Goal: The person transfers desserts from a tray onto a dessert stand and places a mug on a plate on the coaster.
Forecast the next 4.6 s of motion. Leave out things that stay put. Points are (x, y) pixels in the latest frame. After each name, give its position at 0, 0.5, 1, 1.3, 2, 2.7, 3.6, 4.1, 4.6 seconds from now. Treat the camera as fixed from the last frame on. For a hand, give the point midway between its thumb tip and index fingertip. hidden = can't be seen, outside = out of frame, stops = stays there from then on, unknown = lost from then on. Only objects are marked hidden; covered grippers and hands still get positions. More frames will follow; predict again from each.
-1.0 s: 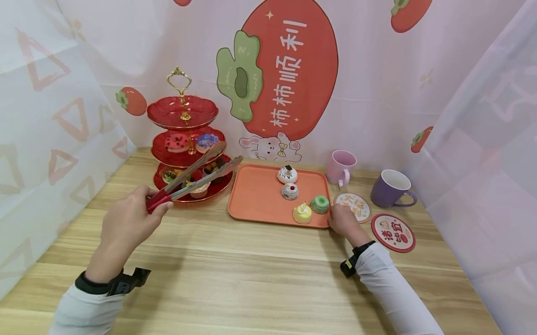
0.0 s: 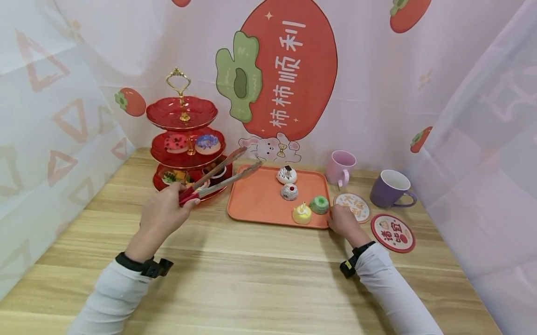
metal tongs with red handle: (215, 181) (226, 182) (235, 186) (239, 188) (250, 187) (255, 187) (250, 187) (242, 189) (235, 191)
white donut with chocolate topping: (287, 176) (287, 176) (287, 176) (287, 176) (288, 175) (290, 176) (285, 173) (279, 174) (276, 172)
left hand: (186, 199) (199, 197) (212, 197) (216, 200) (229, 197) (236, 198) (230, 197) (220, 201) (211, 204)

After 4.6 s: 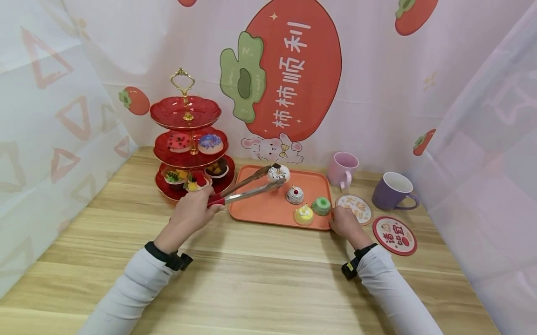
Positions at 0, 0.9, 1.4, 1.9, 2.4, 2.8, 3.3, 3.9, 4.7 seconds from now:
metal tongs with red handle: (237, 191) (214, 190) (194, 189) (182, 188) (157, 188) (141, 185) (135, 182) stops
white donut with chocolate topping: (279, 173) (259, 168) (245, 161) (234, 157) (216, 152) (198, 150) (187, 150) (188, 156) (188, 157)
left hand: (213, 204) (185, 207) (167, 207) (153, 206) (129, 209) (114, 208) (104, 207) stops

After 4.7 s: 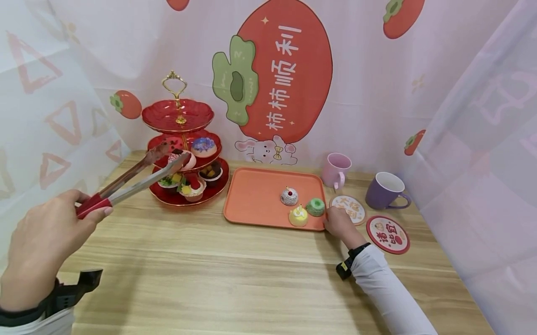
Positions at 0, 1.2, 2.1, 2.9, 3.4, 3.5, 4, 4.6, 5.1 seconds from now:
metal tongs with red handle: (127, 185) (160, 188) (190, 190) (218, 201) (234, 205) (236, 206) (244, 209) (252, 208) (252, 207)
left hand: (92, 211) (127, 209) (159, 210) (189, 217) (207, 217) (209, 218) (219, 220) (226, 219) (226, 220)

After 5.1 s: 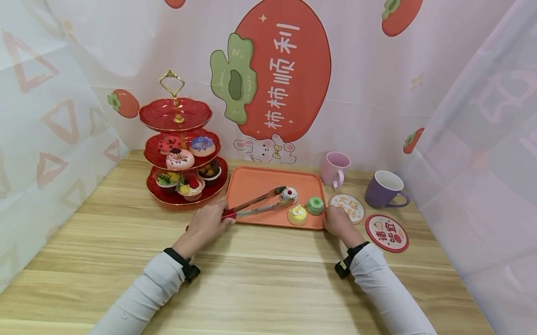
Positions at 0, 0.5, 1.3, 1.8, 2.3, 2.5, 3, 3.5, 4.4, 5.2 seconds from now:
metal tongs with red handle: (251, 207) (249, 206) (234, 201) (216, 193) (203, 185) (198, 180) (188, 168) (175, 156) (150, 141) (145, 139)
white cake with red cherry: (289, 195) (287, 195) (276, 185) (261, 175) (249, 164) (246, 156) (239, 140) (230, 124) (199, 108) (191, 108)
left hand: (225, 219) (224, 218) (207, 213) (189, 206) (173, 202) (166, 198) (154, 186) (142, 178) (113, 165) (109, 163)

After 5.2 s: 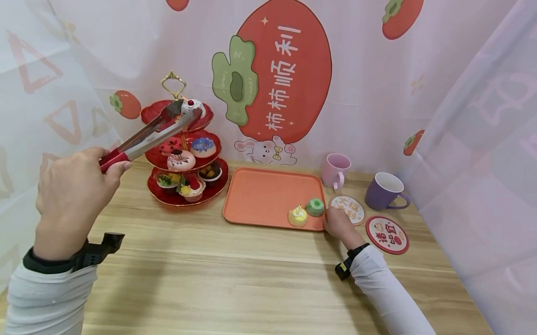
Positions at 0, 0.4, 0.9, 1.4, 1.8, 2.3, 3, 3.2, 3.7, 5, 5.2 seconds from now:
metal tongs with red handle: (147, 140) (147, 139) (144, 142) (163, 147) (190, 163) (214, 182) (232, 208) (237, 213) (249, 219) (261, 219) (260, 219)
left hand: (111, 164) (112, 164) (108, 169) (127, 174) (154, 185) (179, 201) (199, 220) (205, 224) (219, 228) (231, 225) (230, 227)

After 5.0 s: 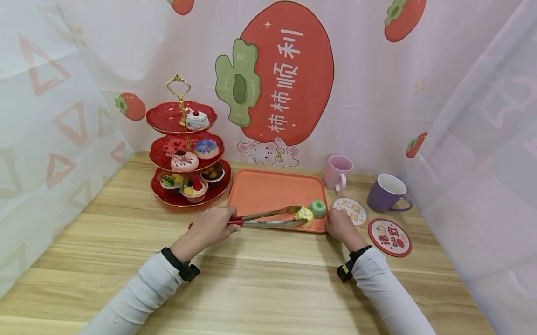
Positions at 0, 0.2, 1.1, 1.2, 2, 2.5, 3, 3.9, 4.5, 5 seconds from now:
metal tongs with red handle: (263, 220) (262, 220) (247, 210) (245, 208) (223, 195) (206, 186) (187, 179) (147, 163) (131, 156) (102, 147)
yellow cake with cream topping: (304, 217) (304, 217) (292, 203) (291, 200) (273, 182) (258, 166) (244, 155) (214, 129) (200, 117) (168, 102)
left hand: (233, 226) (232, 228) (218, 221) (214, 220) (191, 210) (172, 204) (155, 198) (111, 186) (90, 180) (66, 174)

